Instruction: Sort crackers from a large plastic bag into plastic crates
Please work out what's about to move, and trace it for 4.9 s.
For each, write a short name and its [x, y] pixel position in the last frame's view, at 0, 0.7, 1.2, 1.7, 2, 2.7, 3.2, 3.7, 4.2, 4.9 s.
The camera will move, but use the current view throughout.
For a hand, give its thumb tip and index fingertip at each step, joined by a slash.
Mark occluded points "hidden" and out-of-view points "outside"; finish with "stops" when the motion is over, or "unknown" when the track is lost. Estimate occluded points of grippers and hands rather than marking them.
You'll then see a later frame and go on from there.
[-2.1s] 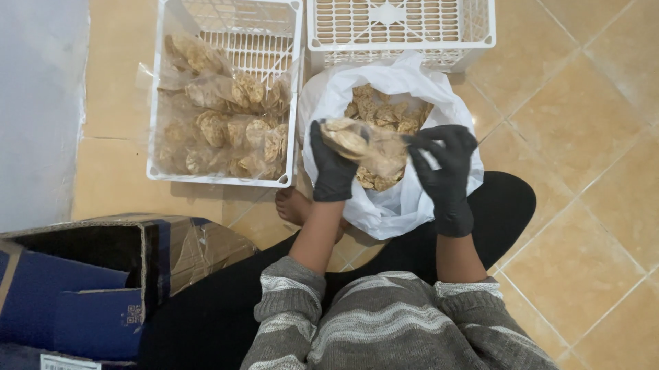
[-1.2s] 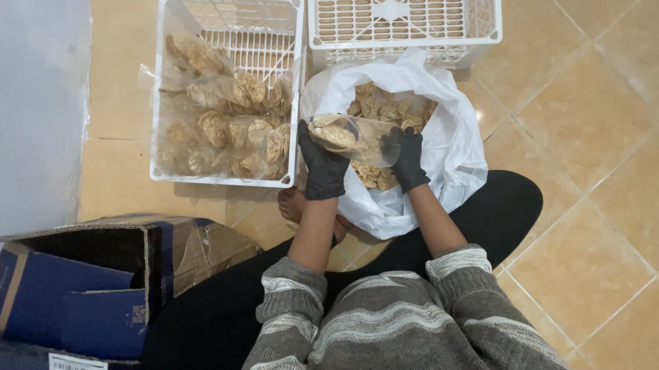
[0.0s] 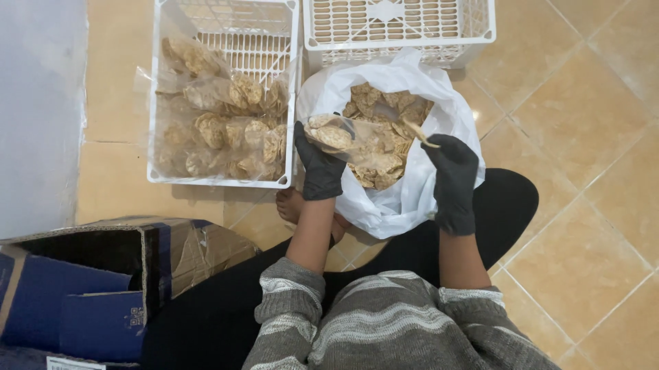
clear bag filled with crackers: [347, 139] [358, 144] [340, 138] [346, 140] [346, 139] [362, 145] [371, 149] [393, 127] [328, 100] [284, 102]
round tan cracker: [417, 132] [365, 151] hidden hidden hidden hidden hidden hidden hidden hidden
round tan cracker: hidden hidden hidden hidden [406, 128] [369, 150] hidden hidden hidden hidden
left hand: [294, 119]/[313, 122] [318, 123]/[334, 113] [302, 126]/[320, 117] [295, 125]/[319, 117] [294, 123]/[318, 116] [323, 119]/[340, 114] [331, 126]/[360, 119] [319, 79]/[281, 61] [240, 88]/[239, 93] [250, 87]/[246, 96]
right hand: [424, 147]/[434, 139] [380, 161]/[389, 160] [388, 149]/[394, 128] [387, 167]/[389, 161] [423, 143]/[422, 141] [383, 165]/[383, 160] [374, 180]/[407, 116] [426, 117]/[416, 115] [349, 91]/[342, 75] [291, 98]/[283, 75]

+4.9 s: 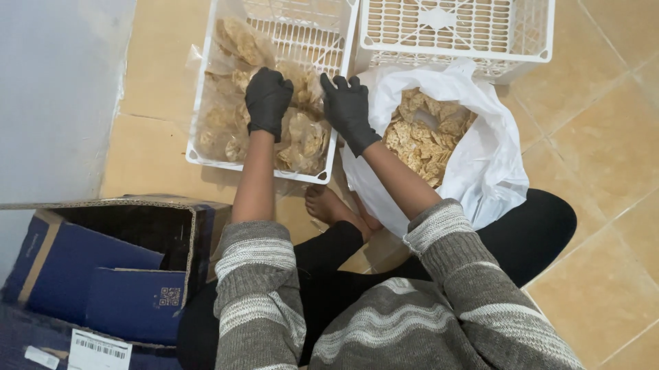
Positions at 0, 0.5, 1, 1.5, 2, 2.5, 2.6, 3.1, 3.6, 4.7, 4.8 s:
clear bag filled with crackers: [318, 101] [319, 98] [325, 116] [315, 108] [330, 104] stops
small clear plastic bag: hidden hidden hidden hidden hidden hidden hidden hidden hidden [450, 116] [481, 121]
left hand: [286, 82]/[281, 91] [294, 91]/[281, 95] [307, 106]/[296, 105] [226, 64]/[226, 63] [209, 55]/[190, 36] [349, 114]/[345, 110] [361, 153]/[367, 148] [357, 175]/[355, 171] [360, 191]/[355, 181] [426, 118]/[426, 116] [440, 125]/[447, 118]
right hand: [327, 97]/[323, 73] [334, 48]/[327, 36] [292, 75]/[298, 86] [280, 50]/[276, 60] [340, 27]/[313, 29] [401, 220]/[403, 175] [413, 215]/[419, 173] [458, 196]/[469, 168] [433, 213]/[433, 192] [420, 204]/[422, 175] [443, 186]/[425, 159]

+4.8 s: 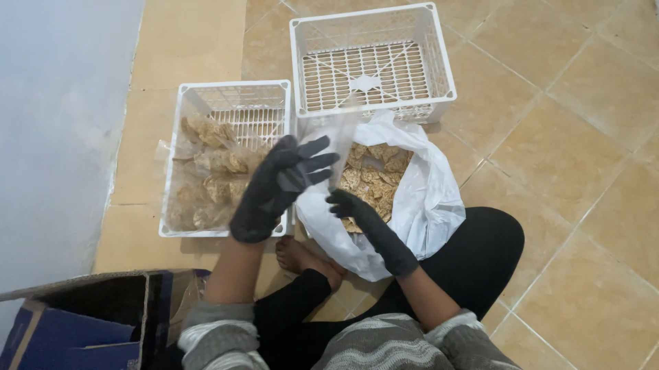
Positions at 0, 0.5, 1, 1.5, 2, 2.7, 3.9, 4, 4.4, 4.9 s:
small clear plastic bag: [324, 147] [363, 167] [350, 163] [343, 165] [347, 198] [356, 203] [359, 195] [361, 193] [361, 200] [360, 186]
left hand: [296, 156]/[293, 149] [319, 152]/[317, 140] [303, 142]/[304, 133] [283, 138]/[273, 126] [355, 187]/[360, 160] [357, 179]/[357, 177] [351, 173]/[346, 170] [350, 171]/[345, 168] [359, 182]/[358, 177] [355, 170]/[335, 177]
right hand: [352, 209]/[335, 189] [411, 170]/[371, 160] [408, 171]/[373, 162] [388, 160]/[386, 164] [353, 187]/[361, 202] [363, 178]/[364, 196] [361, 179]/[367, 188] [361, 179]/[367, 187] [358, 187]/[369, 190] [352, 188]/[378, 195]

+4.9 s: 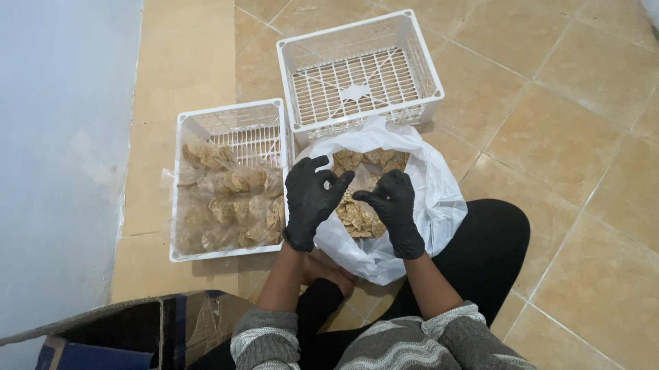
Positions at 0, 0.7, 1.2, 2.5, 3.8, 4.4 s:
small clear plastic bag: [359, 191] [357, 193] [356, 191] [368, 187] [336, 175] [339, 174]
left hand: [352, 176]/[334, 185] [350, 183]/[351, 164] [345, 185]/[351, 162] [350, 188]/[368, 174] [326, 170]/[336, 154] [327, 170]/[337, 155]
right hand: [353, 194]/[378, 198] [355, 189]/[372, 196] [357, 182]/[363, 179] [387, 165]/[381, 168] [338, 202]/[347, 188] [356, 202]/[359, 190]

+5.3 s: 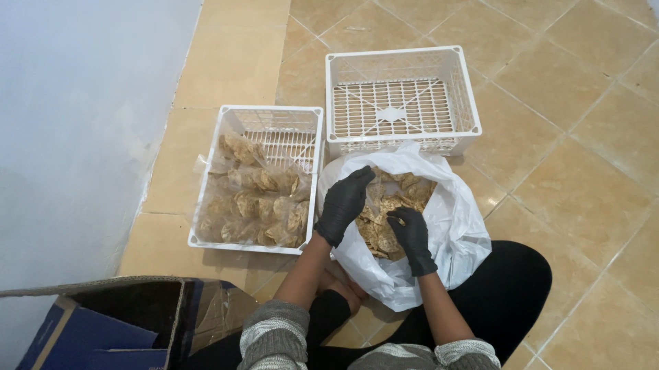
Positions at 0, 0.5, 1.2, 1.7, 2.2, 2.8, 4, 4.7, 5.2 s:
small clear plastic bag: [374, 193] [375, 189] [386, 201] [371, 194] [367, 207] [369, 204] [373, 203] [380, 211] [387, 217]
round speckled cracker: hidden hidden hidden hidden hidden hidden [394, 196] [396, 204] [397, 209]
left hand: [363, 188]/[374, 175] [363, 184]/[379, 165] [373, 191]/[390, 173] [360, 185]/[377, 165] [357, 196]/[375, 176] [360, 197]/[375, 178] [369, 193]/[377, 174] [375, 196]/[386, 181] [382, 209]/[394, 188]
right hand: [387, 216]/[388, 210] [418, 191]/[426, 187] [408, 191]/[399, 186] [406, 204]/[406, 196] [379, 256]/[379, 225] [379, 208]/[385, 193] [398, 200]/[404, 185] [406, 214]/[406, 201] [377, 231]/[382, 211]

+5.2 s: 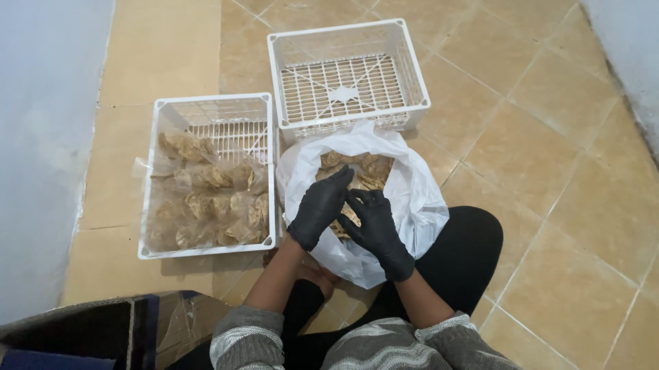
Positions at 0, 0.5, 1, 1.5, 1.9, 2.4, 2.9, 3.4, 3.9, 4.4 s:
small clear plastic bag: [349, 200] [347, 198] [341, 190] [333, 187] [334, 187] [339, 189] [337, 187] [339, 190] [341, 186] [345, 185]
left hand: [343, 194]/[353, 170] [336, 191]/[344, 171] [330, 186]/[339, 169] [324, 182]/[333, 165] [325, 185]/[334, 165] [332, 187]/[339, 161] [331, 183]/[338, 159] [337, 181]/[337, 168] [331, 185]/[337, 168] [333, 183]/[342, 163]
right hand: [341, 216]/[343, 195] [357, 197]/[360, 177] [341, 169]/[357, 154] [325, 151]/[337, 144] [367, 163]/[371, 162] [347, 156]/[344, 161] [331, 153]/[326, 161] [337, 184]/[340, 182] [379, 198]/[383, 177] [383, 193]/[383, 178]

